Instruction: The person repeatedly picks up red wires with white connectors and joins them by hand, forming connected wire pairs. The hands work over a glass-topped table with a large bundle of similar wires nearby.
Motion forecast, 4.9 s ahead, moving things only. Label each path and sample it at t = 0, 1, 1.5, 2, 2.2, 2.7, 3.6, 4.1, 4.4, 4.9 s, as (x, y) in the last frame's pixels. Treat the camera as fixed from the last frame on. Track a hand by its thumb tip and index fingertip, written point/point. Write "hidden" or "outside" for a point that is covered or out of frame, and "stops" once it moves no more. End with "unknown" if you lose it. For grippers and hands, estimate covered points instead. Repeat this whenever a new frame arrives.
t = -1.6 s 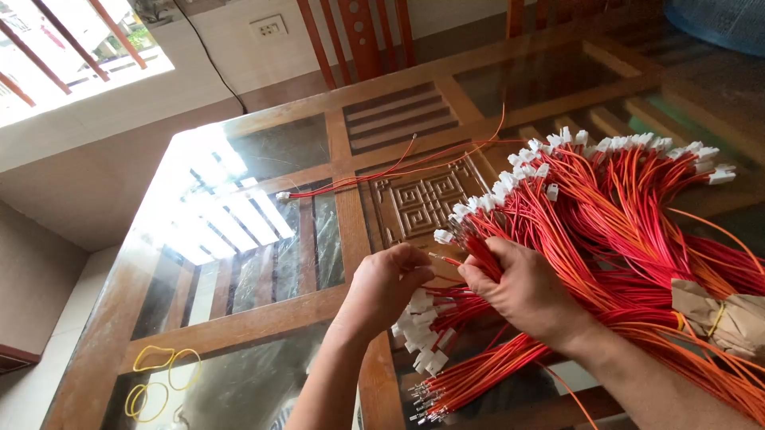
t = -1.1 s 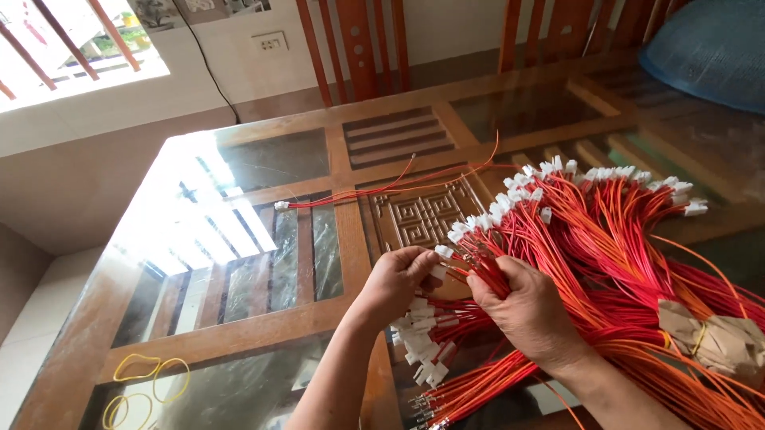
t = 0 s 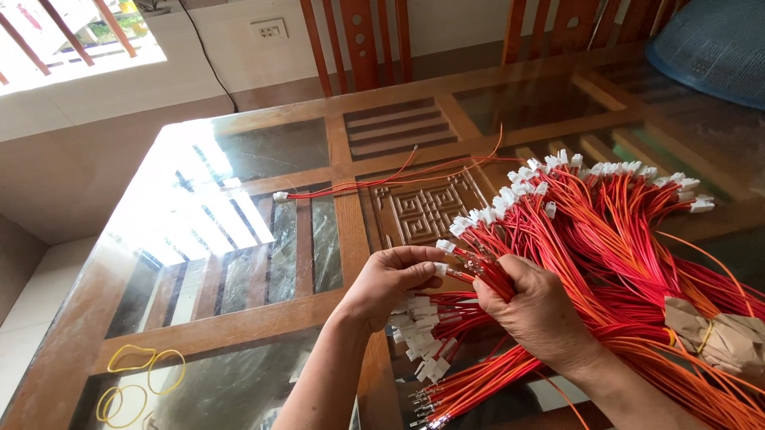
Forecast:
bunch of red and orange wires: (494, 275) (486, 274) (493, 269) (493, 264) (495, 266) (493, 247) (489, 263) (496, 256) stops
white plastic connector: (440, 269) (450, 273) (454, 276) (458, 269) (448, 245) hidden hidden hidden hidden hidden
white plastic connector: hidden hidden hidden hidden hidden (433, 297) (454, 249) (445, 261) (443, 254) (442, 255)
left hand: (434, 266)/(444, 255) (448, 272)/(458, 266) (453, 274)/(463, 269) (457, 271)/(460, 265) (448, 258)/(449, 255) (447, 308)/(456, 308) (454, 249)/(457, 255) (449, 263)/(452, 259) (416, 278)/(423, 277) (425, 309)/(432, 292)
right hand: (480, 286)/(498, 301) (477, 287)/(495, 301) (474, 280)/(479, 293) (474, 277)/(470, 281) (486, 287)/(471, 274) (483, 260)/(487, 294) (473, 279)/(462, 268) (468, 266)/(473, 271) (478, 265)/(480, 273) (475, 268)/(477, 277)

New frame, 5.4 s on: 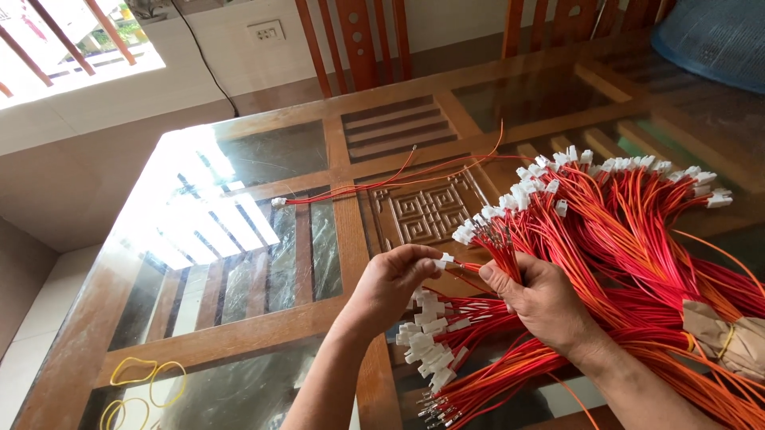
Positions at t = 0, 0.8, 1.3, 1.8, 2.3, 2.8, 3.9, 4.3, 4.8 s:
white plastic connector: (445, 260) (448, 266) (453, 267) (458, 267) (464, 266) (467, 272) (459, 272) (460, 273) (452, 267)
left hand: (433, 264)/(442, 256) (438, 248)/(455, 273) (447, 247)/(473, 276) (453, 249)/(469, 277) (461, 257)/(473, 253) (466, 267)/(470, 264) (473, 285)/(466, 270) (476, 284)/(473, 270) (464, 278)/(463, 268)
right hand: (483, 271)/(488, 284) (484, 278)/(505, 298) (481, 276)/(503, 298) (480, 275)/(507, 298) (480, 273)/(484, 289) (482, 272)/(501, 294) (487, 273)/(491, 296) (486, 276)/(512, 300) (492, 274)/(521, 300)

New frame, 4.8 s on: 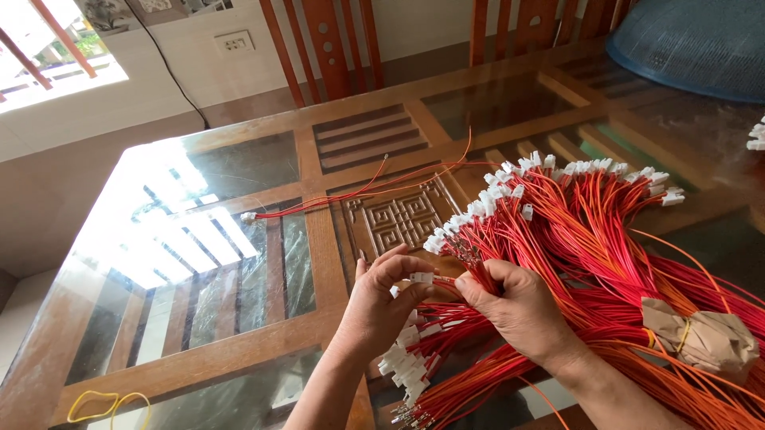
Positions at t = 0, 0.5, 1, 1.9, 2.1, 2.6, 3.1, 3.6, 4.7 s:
bunch of red and orange wires: (480, 274) (476, 281) (477, 277) (483, 276) (483, 276) (477, 278) (476, 292) (446, 277) (450, 268)
white plastic connector: (422, 277) (426, 280) (429, 283) (434, 287) (434, 287) (439, 289) (416, 270) (417, 269) hidden
white plastic connector: hidden hidden hidden hidden hidden hidden hidden (410, 284) (413, 268)
left hand: (434, 287)/(432, 277) (441, 291)/(438, 280) (444, 293)/(440, 283) (451, 297)/(446, 285) (451, 298)/(448, 287) (453, 298)/(454, 286) (425, 276)/(427, 264) (398, 281)/(399, 260) (412, 265)/(418, 263)
right hand: (461, 282)/(489, 306) (459, 284)/(483, 309) (459, 283)/(485, 306) (460, 285)/(481, 306) (460, 286)/(477, 306) (458, 287)/(478, 308) (455, 306)/(449, 283) (428, 285)/(433, 281) (437, 282)/(433, 291)

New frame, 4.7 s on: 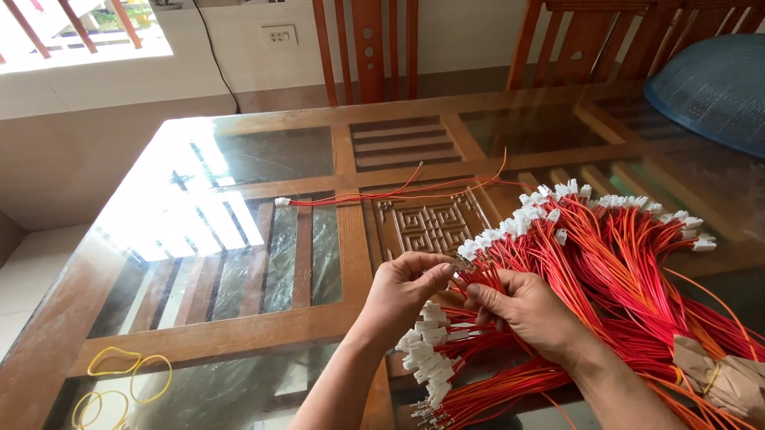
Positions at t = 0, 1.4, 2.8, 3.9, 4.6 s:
bunch of red and orange wires: (485, 278) (507, 271) (502, 270) (508, 273) (511, 273)
white plastic connector: (452, 272) (440, 269) (439, 262) (449, 269) (452, 270)
left hand: (452, 269)/(456, 269) (435, 270)/(443, 254) (433, 263)/(439, 246) (447, 267)/(451, 247) (450, 270)/(455, 252)
right hand: (471, 290)/(465, 298) (484, 280)/(504, 301) (482, 280)/(498, 298) (481, 289)/(486, 294) (469, 281)/(477, 285)

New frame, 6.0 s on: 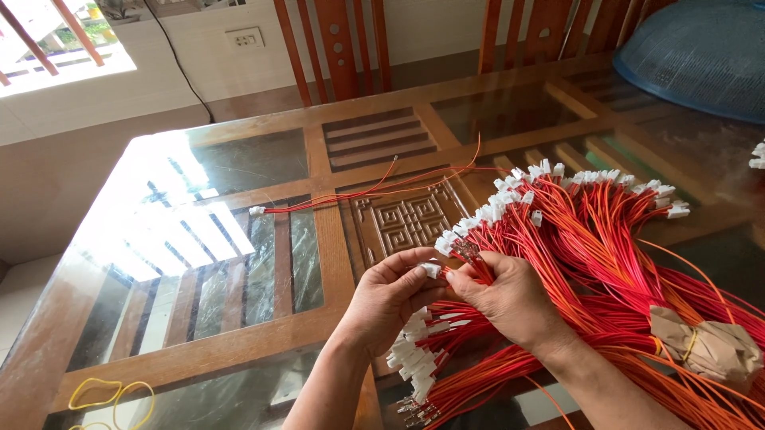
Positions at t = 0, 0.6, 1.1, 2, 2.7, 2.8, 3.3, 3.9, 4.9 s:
bunch of red and orange wires: (480, 268) (478, 262) (460, 269) (460, 265) (491, 247) (481, 255) (470, 263) (468, 266) (485, 262)
white plastic connector: hidden hidden hidden hidden hidden (414, 290) (422, 289) (432, 287) (431, 280)
left hand: (426, 270)/(433, 254) (441, 271)/(442, 249) (418, 281)/(411, 266) (434, 301)/(434, 304) (437, 302)/(432, 310) (436, 293)/(435, 296) (435, 282)/(435, 274) (438, 280)/(438, 276) (428, 282)/(432, 268)
right hand: (451, 276)/(462, 293) (456, 262)/(461, 279) (437, 278)/(438, 279) (436, 275)/(439, 287) (475, 254)/(462, 271) (466, 265)/(458, 275) (456, 275)/(448, 275) (448, 272)/(450, 274) (460, 283)/(466, 289)

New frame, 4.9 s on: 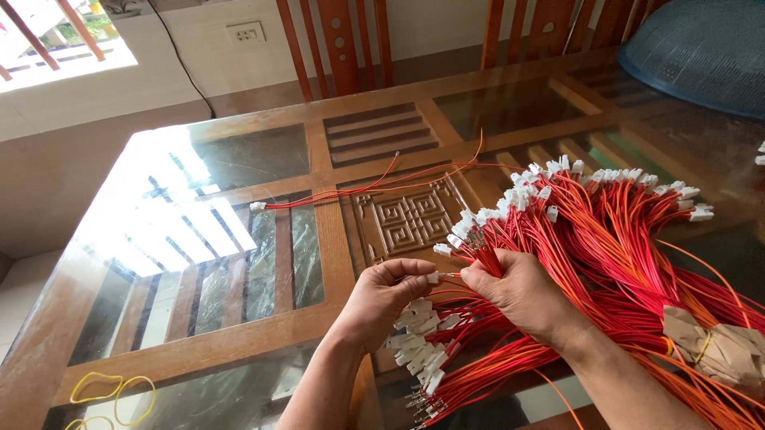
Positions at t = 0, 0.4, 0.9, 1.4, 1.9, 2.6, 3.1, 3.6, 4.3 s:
bunch of red and orange wires: (486, 259) (483, 260) (476, 267) (462, 267) (483, 256) (467, 267) (471, 260) (478, 262) (475, 267)
white plastic connector: (432, 277) (428, 279) (435, 275) (437, 249) hidden hidden hidden hidden hidden
left hand: (428, 278)/(432, 265) (429, 281)/(431, 262) (440, 276)/(439, 258) (423, 283)/(417, 260) (409, 287)/(412, 285) (437, 261)/(436, 254) (426, 270)/(429, 262) (417, 271)/(426, 260) (426, 272)/(437, 261)
right hand: (460, 279)/(467, 286) (457, 286)/(465, 289) (447, 269)/(449, 284) (455, 284)/(461, 296) (466, 271)/(461, 270) (447, 270)/(452, 291) (450, 271)/(457, 285) (446, 280)/(455, 285) (449, 284)/(460, 292)

